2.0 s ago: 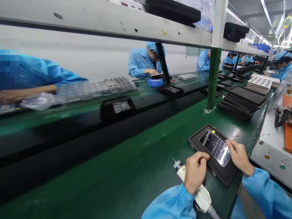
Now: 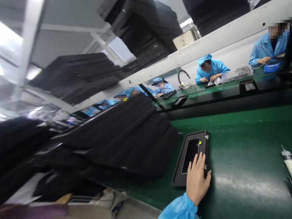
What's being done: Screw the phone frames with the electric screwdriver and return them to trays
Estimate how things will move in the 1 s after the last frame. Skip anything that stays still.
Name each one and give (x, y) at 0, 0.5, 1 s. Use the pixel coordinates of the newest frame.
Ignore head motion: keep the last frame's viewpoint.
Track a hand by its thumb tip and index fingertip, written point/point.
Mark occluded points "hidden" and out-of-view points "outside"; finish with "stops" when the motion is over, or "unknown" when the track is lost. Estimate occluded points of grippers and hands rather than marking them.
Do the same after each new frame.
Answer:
black foam tray: (192, 159) (184, 152) hidden
phone with yellow tab: (191, 155) (182, 149) hidden
left hand: (207, 172)/(204, 154) (196, 167)/(193, 149) (261, 137)/(258, 128)

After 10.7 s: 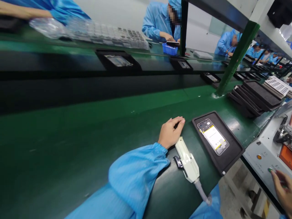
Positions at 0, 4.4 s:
white electric screwdriver: (187, 161) (251, 144)
left hand: (184, 120)/(186, 120) (261, 152)/(259, 129)

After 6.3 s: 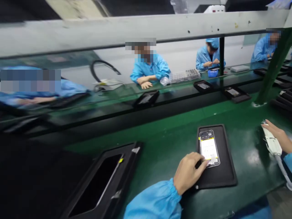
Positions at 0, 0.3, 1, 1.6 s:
white electric screwdriver: (271, 140) (257, 139) (257, 139) hidden
black foam tray: (215, 156) (216, 156) (214, 159) (200, 162)
phone with yellow tab: (209, 148) (209, 146) (213, 148) (198, 151)
left hand: (207, 163)/(206, 161) (220, 157)/(209, 142) (208, 147)/(201, 134) (178, 160)/(177, 154)
right hand: (267, 134)/(261, 126) (267, 133)/(255, 123) (229, 155)/(229, 154) (215, 162)/(214, 153)

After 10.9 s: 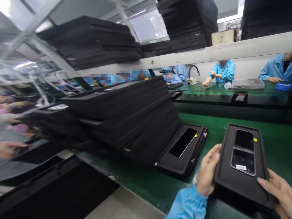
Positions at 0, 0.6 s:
black foam tray: (243, 163) (180, 145)
phone with yellow tab: (243, 152) (181, 139)
left hand: (220, 156)/(219, 147) (213, 182)/(215, 175)
right hand: (259, 176)/(251, 165) (196, 149)/(201, 144)

